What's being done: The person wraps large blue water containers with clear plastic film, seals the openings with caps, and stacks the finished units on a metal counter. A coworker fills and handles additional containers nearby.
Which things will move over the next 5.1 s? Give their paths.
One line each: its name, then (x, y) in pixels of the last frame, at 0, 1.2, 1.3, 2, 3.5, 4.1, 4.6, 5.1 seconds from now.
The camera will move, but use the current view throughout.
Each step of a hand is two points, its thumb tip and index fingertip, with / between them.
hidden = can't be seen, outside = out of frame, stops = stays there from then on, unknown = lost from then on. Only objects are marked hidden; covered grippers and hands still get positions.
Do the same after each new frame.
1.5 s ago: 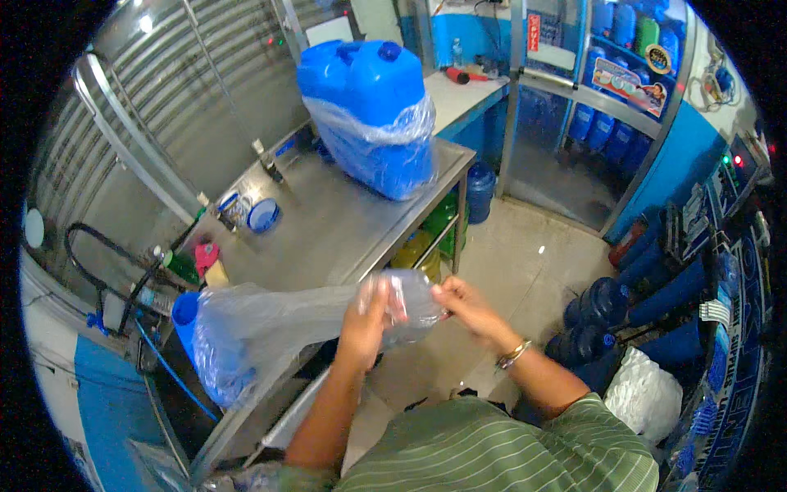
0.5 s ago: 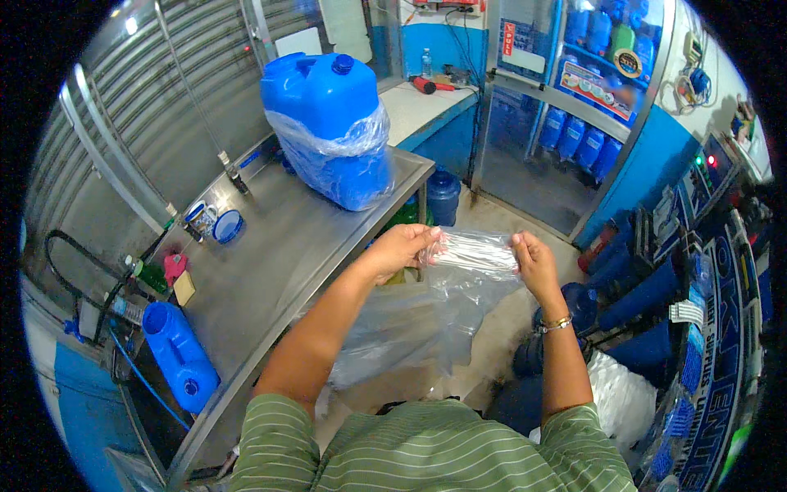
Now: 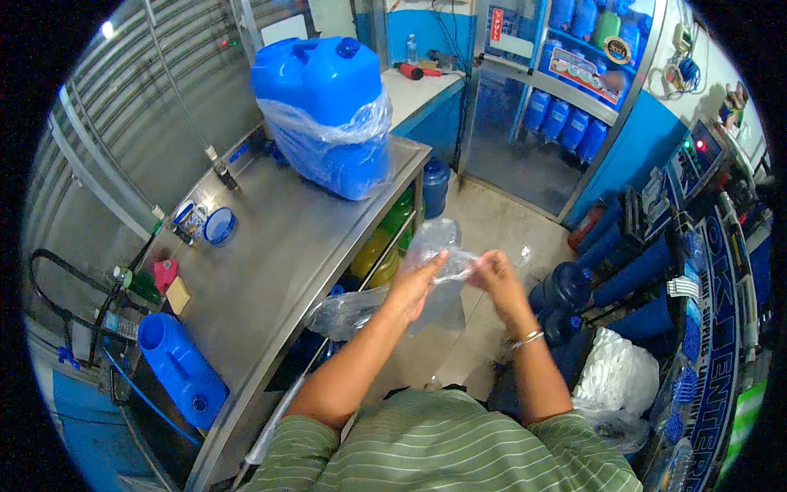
clear plastic bag: (424, 277) (501, 265) (503, 263) (473, 306) (426, 359) (428, 362) (425, 363) (412, 368)
left hand: (443, 251)/(440, 250) (460, 199)/(466, 184) (459, 210)/(467, 193) (388, 312)/(386, 304) (350, 374)/(354, 367) (349, 371)/(351, 360) (354, 370)/(361, 364) (326, 342)/(339, 327)
right hand: (479, 260)/(479, 261) (559, 275)/(566, 260) (564, 274)/(572, 262) (532, 288)/(543, 277) (506, 329)/(499, 324) (513, 332)/(499, 333) (499, 346)/(493, 343) (501, 366)/(495, 366)

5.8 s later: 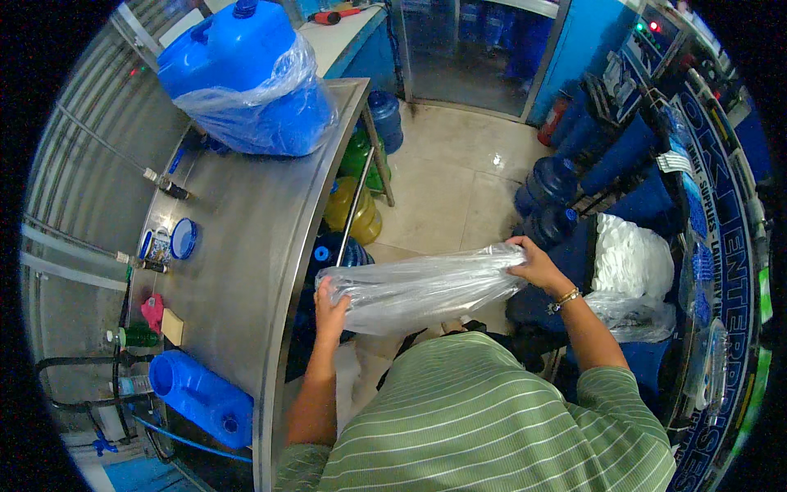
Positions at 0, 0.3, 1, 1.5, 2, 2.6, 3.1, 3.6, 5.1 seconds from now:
clear plastic bag: (421, 289) (424, 289) (419, 314) (442, 310) (381, 339) (390, 389) (431, 357) (611, 331) (592, 291)
left hand: (349, 295)/(334, 278) (345, 303)/(335, 290) (339, 302)/(331, 291) (373, 317)/(363, 283) (339, 396)/(318, 379) (365, 439)/(345, 436) (343, 368)/(329, 352) (495, 326)/(505, 298) (558, 303)/(568, 276)
right hand: (507, 270)/(508, 248) (516, 277)/(518, 261) (520, 318)/(502, 288) (523, 318)/(513, 293) (443, 290)/(435, 260) (425, 317)/(403, 300) (520, 346)/(511, 323) (681, 337)/(695, 323) (643, 278)/(651, 281)

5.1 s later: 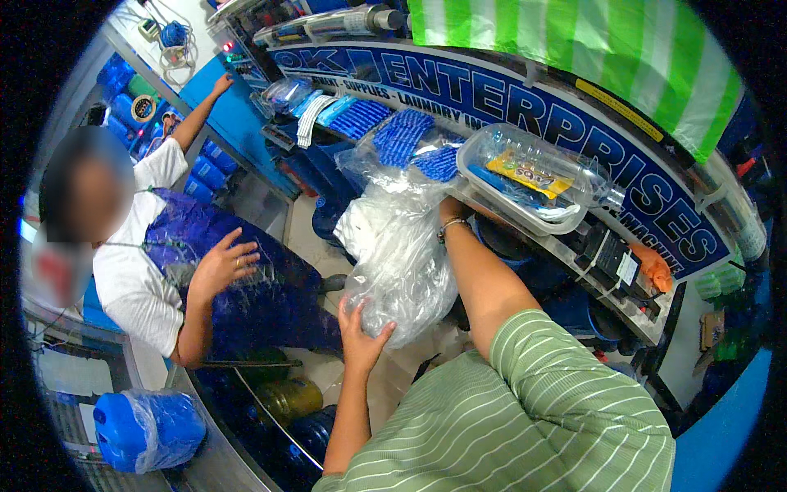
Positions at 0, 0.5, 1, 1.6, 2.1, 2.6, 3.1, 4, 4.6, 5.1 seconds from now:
clear plastic bag: (403, 273) (405, 266) (395, 263) (430, 249) (382, 269) (385, 263) (384, 253) (375, 261) hidden hidden
left hand: (383, 323)/(362, 304) (379, 307)/(364, 296) (336, 315)/(335, 325) (396, 278)/(394, 246) (397, 273)/(378, 247) (386, 319)/(413, 303) (375, 325)/(406, 320) (415, 298)/(420, 292) (321, 313)/(322, 303) (279, 353)/(270, 350)
right hand: (437, 193)/(448, 182) (432, 260)/(430, 231) (432, 218)/(452, 199) (443, 300)/(422, 292) (460, 280)/(446, 263) (463, 284)/(444, 256) (381, 267)/(354, 246) (427, 198)/(425, 183) (285, 210)/(290, 202) (224, 236)/(222, 234)

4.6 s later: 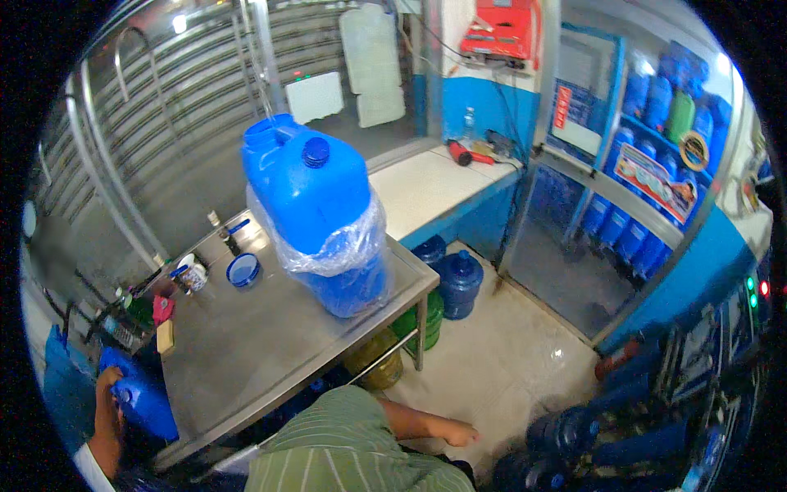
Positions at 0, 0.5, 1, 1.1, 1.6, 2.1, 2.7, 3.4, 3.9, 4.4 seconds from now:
left hand: (463, 448)/(473, 445) (415, 393)/(418, 378) (364, 330)/(322, 324) (332, 303)/(278, 307) (326, 311)/(272, 304) (313, 302)/(267, 305) (356, 301)/(304, 320) (367, 373)/(325, 380) (374, 469)/(350, 471) (382, 428)/(368, 427)
right hand: outside (567, 348)/(567, 335) (417, 269)/(406, 236) (390, 238)/(388, 207) (395, 220)/(391, 210) (333, 157)/(323, 160) (370, 131)/(355, 129) (433, 182)/(413, 174) (388, 311)/(386, 309) (357, 294)/(338, 290)

